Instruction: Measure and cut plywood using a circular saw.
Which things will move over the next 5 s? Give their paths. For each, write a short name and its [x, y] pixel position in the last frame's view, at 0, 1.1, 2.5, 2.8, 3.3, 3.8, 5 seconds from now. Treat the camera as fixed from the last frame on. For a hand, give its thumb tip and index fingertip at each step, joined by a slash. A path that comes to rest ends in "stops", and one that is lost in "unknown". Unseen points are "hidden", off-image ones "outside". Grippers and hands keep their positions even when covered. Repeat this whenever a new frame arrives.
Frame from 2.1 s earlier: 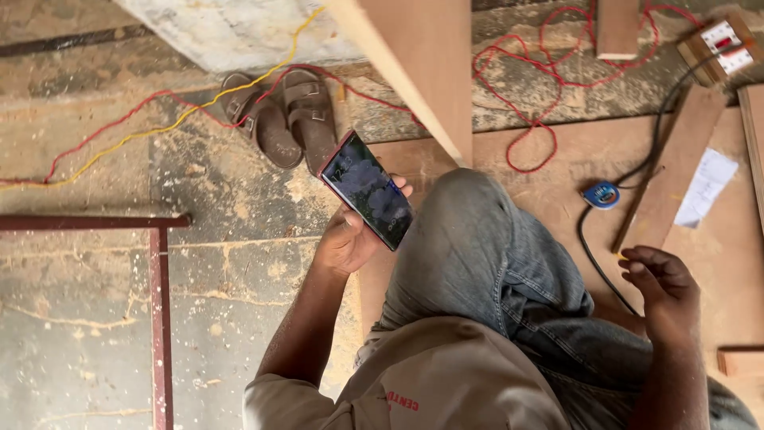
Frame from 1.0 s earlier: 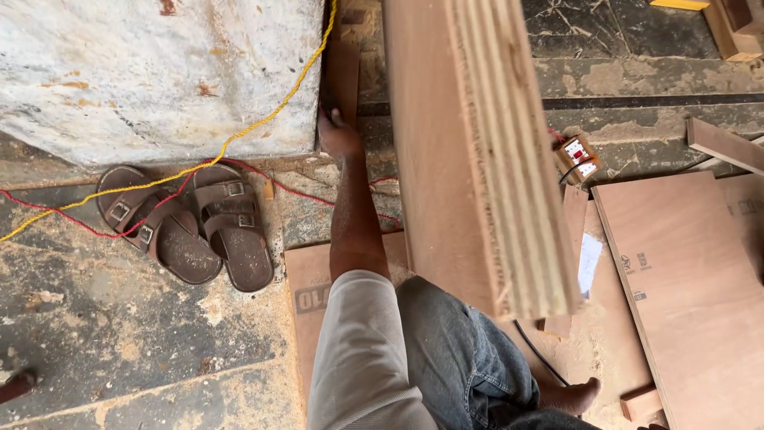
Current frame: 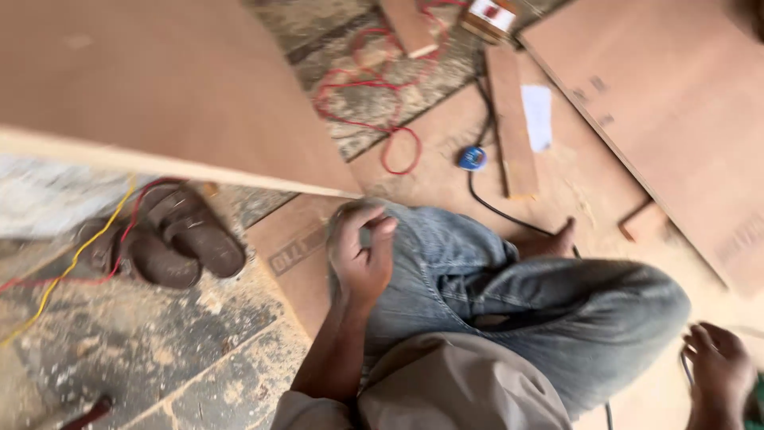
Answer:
blue tape measure with green blade: [472, 158] hidden [602, 205] [607, 193] [495, 218] [558, 201] [588, 201]
right hand: [695, 328]/[699, 324] outside [555, 241]/[567, 227] [569, 249]/[579, 236] [732, 282]/[744, 276] [612, 367]/[626, 368] [621, 391]/[625, 398]

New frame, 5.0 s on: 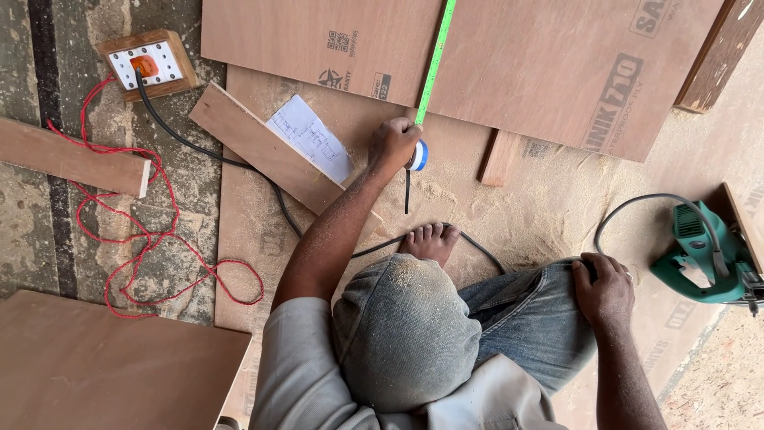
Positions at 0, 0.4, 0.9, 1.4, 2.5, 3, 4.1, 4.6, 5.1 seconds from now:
blue tape measure with green blade: [417, 155] [429, 196] [422, 196] [424, 190] [421, 174] [417, 198] [413, 208] [417, 220] [415, 217]
left hand: [418, 128]/[414, 140] [436, 171]/[435, 178] [427, 194]/[425, 190] [429, 189]/[427, 185] [425, 157]/[429, 156] [424, 179]/[423, 179] [420, 186]/[415, 183] [429, 200]/[421, 205] [425, 197]/[420, 201]
right hand: [576, 263]/[585, 258] [545, 244]/[562, 233] [438, 214]/[435, 205] [479, 204]/[483, 190] [485, 192]/[480, 183] [458, 182]/[454, 176] [447, 398]/[379, 264] unknown

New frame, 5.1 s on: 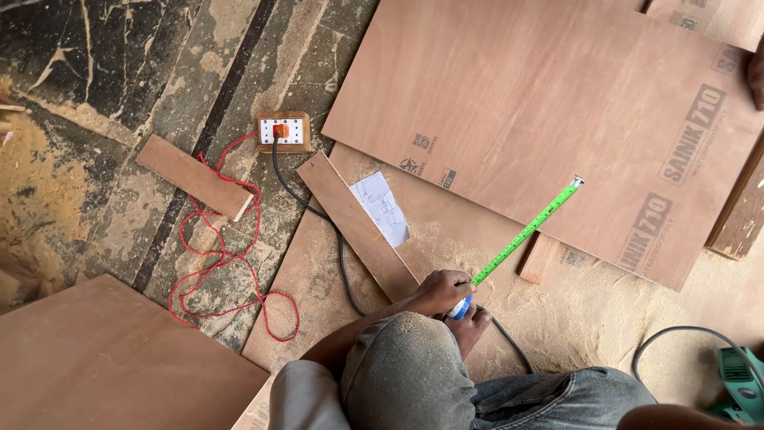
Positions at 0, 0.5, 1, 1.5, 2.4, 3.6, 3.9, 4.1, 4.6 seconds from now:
blue tape measure with green blade: [460, 305] [459, 300] [461, 298] [410, 140] hidden hidden hidden hidden hidden
black pen with blue end: hidden hidden [624, 323] [562, 318] [577, 350] [565, 315] stops
left hand: [472, 288]/[466, 292] [473, 283]/[464, 288] [472, 280]/[467, 285] [407, 101]/[410, 125] [364, 178]/[364, 178] [388, 236]/[382, 240] [388, 237]/[383, 242] [390, 234]/[383, 242] [385, 238]/[381, 238]
right hand: outside/[757, 386] [693, 353]/[674, 336] [578, 293]/[573, 281] [551, 320]/[557, 314] [564, 331]/[550, 335] [552, 298]/[542, 304] stops

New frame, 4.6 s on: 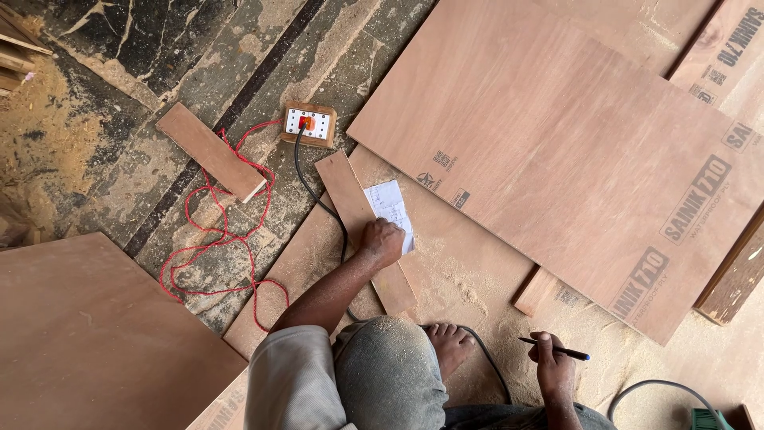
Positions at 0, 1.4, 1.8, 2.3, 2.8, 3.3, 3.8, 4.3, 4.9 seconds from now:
blue tape measure with green blade: hidden hidden hidden [453, 137] [408, 194] [496, 322] [510, 349] [501, 349] [494, 336]
black pen with blue end: [555, 349] [560, 352] [561, 356] [556, 373] [545, 367] [513, 337] [527, 360] [515, 359] [508, 347]
left hand: [393, 241]/[388, 240] [395, 238]/[388, 238] [405, 174]/[400, 178] [414, 108]/[416, 115] [412, 160]/[420, 162] [437, 293]/[430, 267] [415, 281]/[410, 253] [407, 279]/[403, 262] [403, 262]/[395, 237]
right hand: [546, 330]/[533, 335] [551, 334]/[537, 338] [552, 339]/[539, 341] [546, 353]/[534, 355] [532, 338]/[526, 330] [488, 322]/[496, 318] [503, 352]/[514, 345] [491, 350]/[506, 342] [484, 340]/[499, 328]

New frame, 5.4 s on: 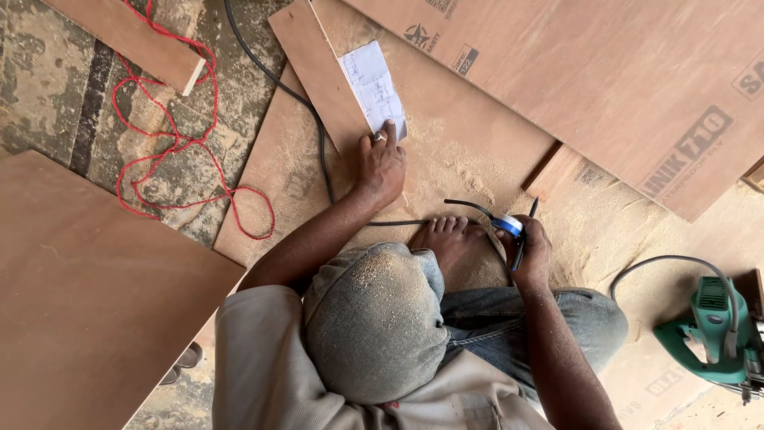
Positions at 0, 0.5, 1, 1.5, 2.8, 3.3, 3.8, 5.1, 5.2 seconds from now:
blue tape measure with green blade: [509, 226] [511, 227] [510, 229] [518, 236] [503, 69] [468, 40] [471, 52] stops
black pen with blue end: [524, 235] [528, 238] [526, 240] [534, 247] [701, 256] [678, 229] [664, 195] [579, 146] [580, 146]
left hand: [392, 169]/[392, 146] [396, 170]/[393, 148] [396, 172]/[393, 150] [403, 177]/[401, 153] [504, 76]/[503, 69] [484, 45]/[483, 37] [484, 59]/[482, 48] stops
right hand: [495, 232]/[513, 221] [499, 231]/[517, 220] [498, 234]/[516, 223] [507, 238]/[526, 227] [674, 232]/[706, 234] [673, 208]/[690, 213] [667, 169]/[678, 159] [564, 122]/[566, 118] [564, 123]/[565, 118]

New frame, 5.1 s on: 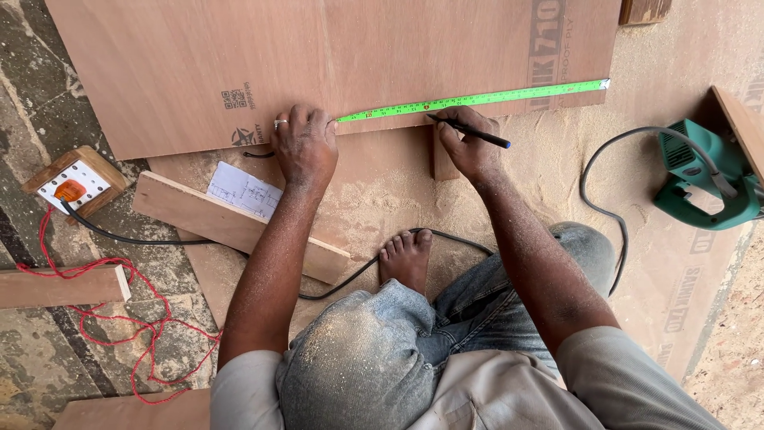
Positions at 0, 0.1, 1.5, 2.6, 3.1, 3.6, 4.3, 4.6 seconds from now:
blue tape measure with green blade: [322, 125] [324, 125] [325, 124] outside outside outside outside outside
black pen with blue end: [470, 131] [471, 130] [456, 129] [368, 44] [374, 36] [390, 29] outside outside
left hand: [335, 126]/[322, 119] [334, 127]/[322, 119] [337, 127]/[324, 119] outside outside outside outside outside
right hand: [441, 123]/[440, 117] [442, 122]/[440, 116] [427, 124]/[425, 119] [356, 41]/[362, 16] [362, 39]/[365, 8] [380, 19]/outside outside outside

